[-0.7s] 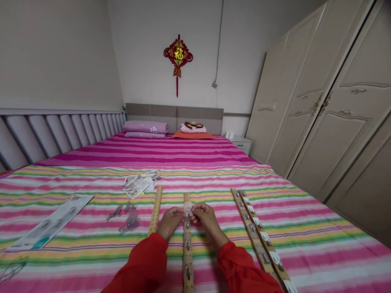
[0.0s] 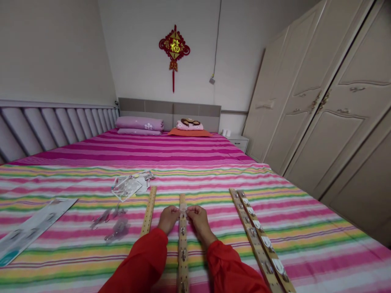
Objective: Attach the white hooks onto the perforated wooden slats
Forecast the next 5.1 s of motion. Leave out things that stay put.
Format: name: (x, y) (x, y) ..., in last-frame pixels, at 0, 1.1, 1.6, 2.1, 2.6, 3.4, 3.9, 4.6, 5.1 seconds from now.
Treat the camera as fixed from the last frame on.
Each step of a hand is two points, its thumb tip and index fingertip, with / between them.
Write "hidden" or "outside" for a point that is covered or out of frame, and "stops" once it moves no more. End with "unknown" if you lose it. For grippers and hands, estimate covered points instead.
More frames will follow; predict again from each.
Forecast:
perforated wooden slat: (183, 243) (183, 243) (183, 243) (183, 243) (183, 259) (181, 277) (181, 285) (182, 253) (182, 253)
translucent adhesive hook: (183, 212) (183, 212) (183, 214) (182, 214) (182, 225) (182, 233) stops
translucent adhesive hook: hidden hidden hidden hidden hidden (117, 230) (113, 234) (107, 241) (151, 269)
left hand: (181, 211)/(180, 214) (183, 213)/(183, 208) (185, 215)/(185, 208) (183, 212)/(183, 209) (185, 221)/(187, 228) (110, 226)/(110, 232) unknown
right hand: (187, 210)/(188, 210) (186, 214)/(188, 210) (186, 217)/(188, 211) (185, 213)/(183, 215) (183, 221)/(181, 230) (189, 229)/(188, 235) (190, 229)/(188, 235) (192, 229)/(191, 233) (161, 260)/(159, 260)

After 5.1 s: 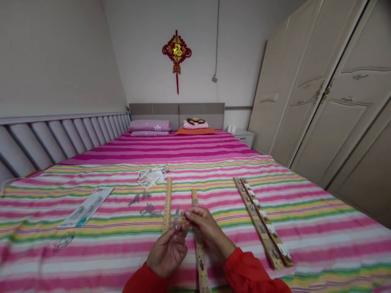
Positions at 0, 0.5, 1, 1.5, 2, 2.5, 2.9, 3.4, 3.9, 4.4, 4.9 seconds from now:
perforated wooden slat: (199, 243) (199, 243) (199, 243) (199, 243) (199, 243) (199, 243) (199, 243) (199, 243) (199, 243) (202, 254) (203, 254)
translucent adhesive hook: (178, 220) (191, 219) (196, 200) (195, 193) (195, 194) (194, 195) (195, 195) (195, 196) (195, 195) stops
left hand: (180, 226)/(180, 224) (193, 228)/(194, 225) (193, 198)/(191, 202) (194, 190)/(192, 192) (193, 193)/(191, 194) (194, 194)/(192, 193) (196, 195)/(195, 192) (197, 198)/(196, 193) (191, 201)/(189, 195) (187, 216)/(187, 207) (184, 219)/(186, 211)
right hand: (185, 212)/(183, 215) (193, 216)/(193, 217) (201, 195)/(202, 198) (196, 188)/(198, 190) (197, 191)/(199, 192) (197, 192)/(199, 192) (197, 195)/(199, 192) (197, 197)/(199, 193) (208, 215)/(209, 218) outside outside

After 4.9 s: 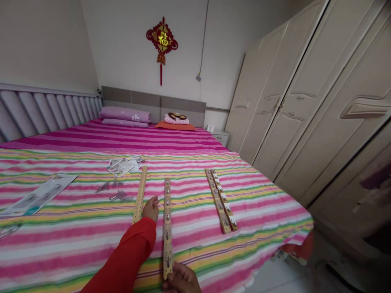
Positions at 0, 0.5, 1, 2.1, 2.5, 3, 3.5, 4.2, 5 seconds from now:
perforated wooden slat: (167, 224) (198, 203) (210, 202) stops
perforated wooden slat: (140, 195) (140, 195) (140, 195) (140, 197) (140, 198) (155, 201) (153, 206) stops
translucent adhesive hook: (167, 190) (193, 176) (205, 180) hidden hidden hidden hidden hidden hidden
translucent adhesive hook: (167, 181) (191, 167) (204, 173) hidden hidden hidden hidden hidden hidden
translucent adhesive hook: hidden hidden hidden hidden hidden hidden (120, 198) (131, 201) (154, 219)
left hand: (156, 204)/(158, 197) (154, 204)/(158, 199) (155, 204)/(158, 199) (142, 218)/(139, 213) (140, 223)/(138, 209) (159, 227)/(156, 214) (118, 203)/(121, 198) (128, 202)/(127, 202) (154, 222)/(154, 220)
right hand: (169, 276)/(166, 270) (208, 242)/(206, 240) (217, 231)/(216, 231) (192, 244)/(191, 249) (170, 249)/(170, 257) (166, 236)/(165, 242) (166, 221)/(165, 225) (166, 218)/(167, 224) (158, 218)/(160, 222)

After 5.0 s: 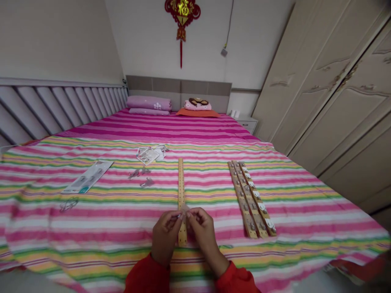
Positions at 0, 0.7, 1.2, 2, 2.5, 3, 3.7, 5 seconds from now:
translucent adhesive hook: (183, 212) (183, 223) (183, 227) stops
translucent adhesive hook: hidden hidden hidden hidden hidden (147, 183) (148, 183) (182, 214)
left hand: (183, 216)/(183, 213) (180, 223)/(178, 223) (180, 225)/(178, 228) (179, 220)/(178, 226) (182, 216)/(177, 225) (172, 205)/(170, 214) (145, 187)/(144, 187) (177, 214)/(176, 212)
right hand: (187, 212)/(189, 216) (186, 218)/(188, 222) (185, 219)/(188, 221) (186, 219)/(190, 226) (184, 227)/(187, 242) (188, 226)/(189, 243) (193, 219)/(194, 227) (186, 211)/(187, 216)

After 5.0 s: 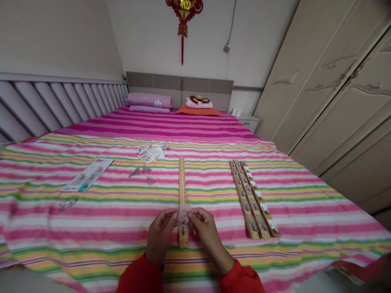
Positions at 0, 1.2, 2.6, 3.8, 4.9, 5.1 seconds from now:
translucent adhesive hook: (184, 215) (183, 204) stops
translucent adhesive hook: (150, 180) (150, 180) (150, 180) (158, 179) (183, 187) (183, 186)
left hand: (178, 214)/(178, 212) (181, 203)/(180, 203) (180, 206)/(182, 200) (157, 180)/(155, 183) (182, 186)/(180, 185) (183, 184)/(180, 184)
right hand: (188, 211)/(189, 216) (186, 202)/(186, 203) (187, 205)/(182, 198) (190, 201)/(189, 204) (186, 187)/(187, 188) (185, 185)/(186, 187)

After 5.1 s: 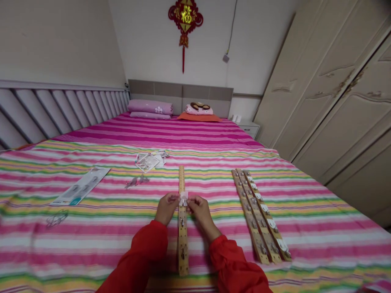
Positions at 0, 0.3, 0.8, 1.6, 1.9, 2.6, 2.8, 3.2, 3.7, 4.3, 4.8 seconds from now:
perforated wooden slat: (183, 215) (183, 215) (183, 215) (182, 217) (183, 218) (188, 230) (188, 231) (188, 225) (189, 220) (189, 225) (188, 235)
translucent adhesive hook: (183, 199) (182, 201) (182, 202) (182, 204) (182, 204) (188, 224) stops
translucent adhesive hook: (131, 183) (131, 183) (131, 183) (131, 183) (131, 183) (131, 183) (131, 183) (131, 183) (130, 185) (139, 193) (157, 211)
left hand: (182, 197)/(180, 197) (181, 199)/(179, 199) (180, 200)/(179, 199) (179, 203)/(181, 196) (178, 204)/(182, 200) (185, 223)/(188, 217) (184, 223)/(186, 218) (133, 191)/(134, 189) (130, 188)/(124, 189) (138, 196)/(129, 196) (157, 219)/(154, 216)
right hand: (185, 199)/(187, 200) (185, 201)/(185, 201) (185, 202)/(184, 201) (186, 202)/(182, 195) (186, 204)/(179, 204) (192, 224)/(184, 221) (192, 224)/(187, 221) (193, 222)/(190, 221) (194, 220)/(191, 222) (194, 220)/(192, 222) (197, 223)/(195, 221)

